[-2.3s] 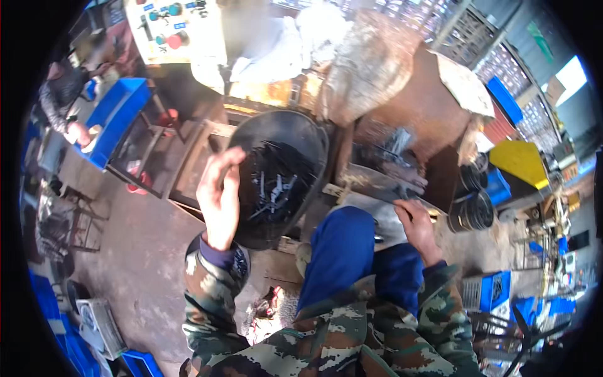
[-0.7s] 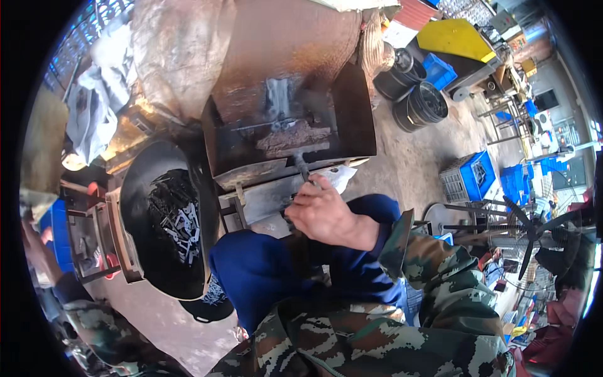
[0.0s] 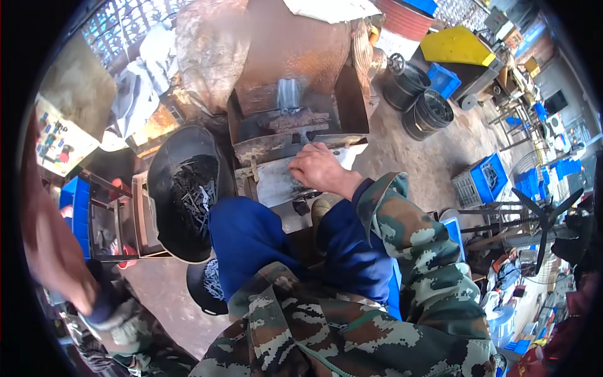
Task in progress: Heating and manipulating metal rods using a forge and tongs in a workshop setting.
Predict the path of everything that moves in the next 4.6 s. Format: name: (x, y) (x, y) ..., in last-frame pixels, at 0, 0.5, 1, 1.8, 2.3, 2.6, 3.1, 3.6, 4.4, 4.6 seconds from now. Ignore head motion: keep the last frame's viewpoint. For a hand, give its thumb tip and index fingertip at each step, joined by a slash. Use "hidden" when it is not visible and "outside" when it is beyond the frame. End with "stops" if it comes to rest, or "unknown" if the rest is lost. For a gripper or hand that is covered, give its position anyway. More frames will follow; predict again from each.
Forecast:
hinged grinding jig with steel lever handle: (301, 134) (306, 138) (291, 127) (301, 131) (292, 134) (295, 126) (309, 89) (311, 82) stops
flat metal shear blade blank: hidden hidden hidden (272, 114) (282, 109) (273, 102) (277, 83) (271, 80) stops
right hand: (296, 174)/(295, 170) (298, 174)/(303, 176) (306, 165)/(300, 143) (325, 173)/(310, 159) (320, 167)/(311, 157) (323, 144)/(321, 129) (315, 64)/(320, 56) (312, 45)/(318, 40) (309, 42)/(315, 36) (309, 41)/(316, 34)

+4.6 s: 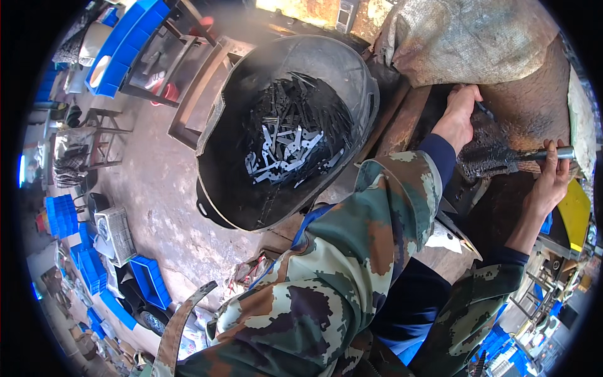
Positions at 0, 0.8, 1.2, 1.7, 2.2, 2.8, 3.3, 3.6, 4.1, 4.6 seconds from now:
hinged grinding jig with steel lever handle: (507, 158) (507, 154) (497, 148) (510, 155) (509, 151) (507, 156) (513, 157) (511, 153) (510, 151) (505, 150)
flat metal shear blade blank: (483, 108) (481, 105) (472, 102) (481, 105) (478, 101) (478, 106) (480, 102) (476, 99) stops
left hand: (481, 96)/(477, 92) (479, 94)/(476, 91) (474, 94)/(469, 90) (474, 94)/(472, 93) (473, 91)/(472, 92) (469, 97)/(467, 95) (467, 92)/(463, 89) (470, 92)/(468, 90) stops
right hand: (552, 145)/(556, 140) (551, 138)/(555, 135) (545, 134)/(550, 132) (549, 137)/(554, 135) (552, 137)/(556, 135) (546, 139)/(552, 135) (542, 132)/(549, 129) stops

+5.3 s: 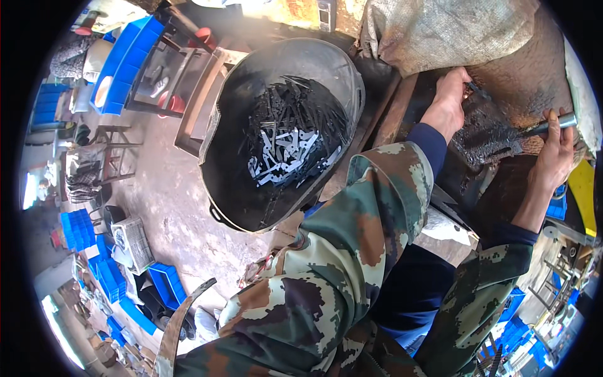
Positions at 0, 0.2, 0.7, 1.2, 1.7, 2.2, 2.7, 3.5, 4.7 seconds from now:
left hand: (469, 76)/(466, 77) (471, 79)/(470, 79) (463, 69)/(465, 73) (460, 66)/(462, 71) (457, 73)/(459, 74) stops

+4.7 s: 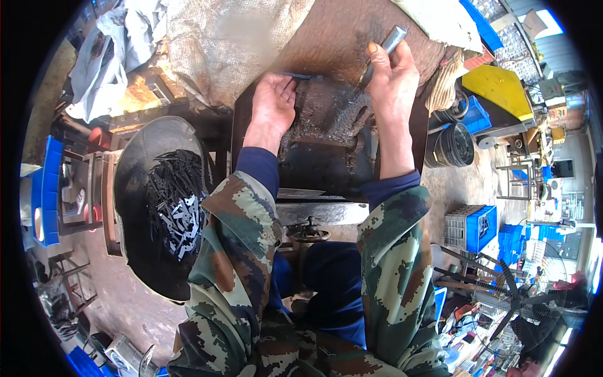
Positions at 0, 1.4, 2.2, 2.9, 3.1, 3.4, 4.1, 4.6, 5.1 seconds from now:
hinged grinding jig with steel lever handle: (351, 100) (347, 169) (339, 193) stops
flat metal shear blade blank: (300, 76) (301, 102) (318, 133) (404, 164) (411, 175) (411, 183) (410, 222) (406, 223) (395, 220)
left hand: (280, 74)/(287, 72) (277, 90)/(286, 92) (299, 133)/(303, 127) (388, 179)/(388, 189) (395, 190)/(394, 200) (395, 200)/(391, 205) (167, 213)/(163, 205) (184, 224)/(181, 220) (166, 207)/(171, 202)
right hand: (372, 46)/(379, 43) (358, 200)/(368, 184) (367, 223)/(362, 207) (415, 182)/(407, 159) (420, 188)/(414, 165) (418, 192)/(412, 170) (430, 208)/(414, 187) (427, 212)/(408, 184) (409, 206)/(397, 185)

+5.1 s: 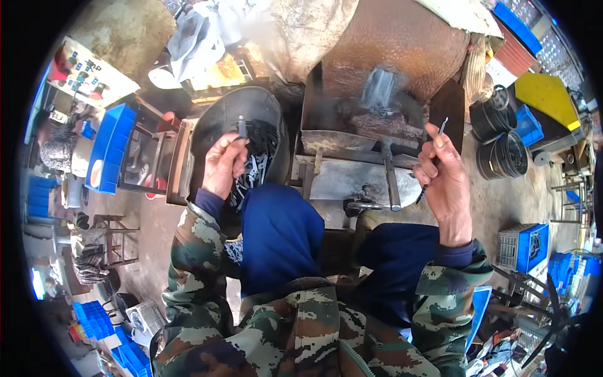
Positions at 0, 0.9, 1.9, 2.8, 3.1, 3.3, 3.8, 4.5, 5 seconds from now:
hinged grinding jig with steel lever handle: (385, 145) (385, 145) (387, 146) (399, 95) (396, 81) (396, 81) (400, 77) stops
flat metal shear blade blank: (432, 158) (413, 162) hidden hidden hidden hidden hidden hidden hidden
flat metal shear blade blank: (242, 132) (375, 106) (365, 105) hidden hidden hidden (352, 63) stops
left hand: (242, 142)/(247, 140) (362, 108)/(367, 105) (352, 91)/(341, 98) (310, 39)/(320, 41) (304, 36)/(315, 38) (304, 36)/(315, 38) (299, 35)/(312, 36) (255, 24)/(272, 23) (213, 157)/(219, 157)
right hand: (442, 142)/(431, 128) (413, 165)/(411, 158) (404, 205)/(385, 182) (412, 63)/(417, 68) (409, 44)/(414, 48) (408, 40)/(412, 45) (408, 38)/(412, 42) (405, 37)/(410, 41) (412, 35)/(416, 38)

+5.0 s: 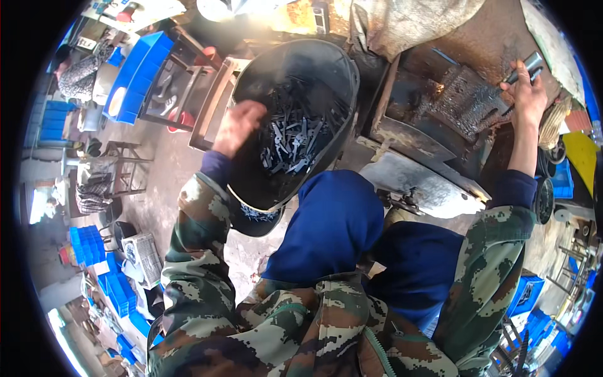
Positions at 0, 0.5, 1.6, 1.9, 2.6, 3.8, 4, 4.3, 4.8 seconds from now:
hinged grinding jig with steel lever handle: (490, 98) (492, 97) (490, 95) (492, 96) (492, 94) (492, 94) (489, 91) (492, 94) (504, 86)
dark metal blade blank: hidden hidden hidden hidden hidden hidden hidden (260, 145) (529, 111)
left hand: (258, 110)/(263, 110) (283, 147)/(274, 135) (256, 158)/(257, 151) (246, 138)/(243, 134) (259, 125)/(256, 125) (254, 156)/(250, 148) (256, 149)/(252, 143) (258, 153)/(256, 143) (503, 115)/(493, 116)

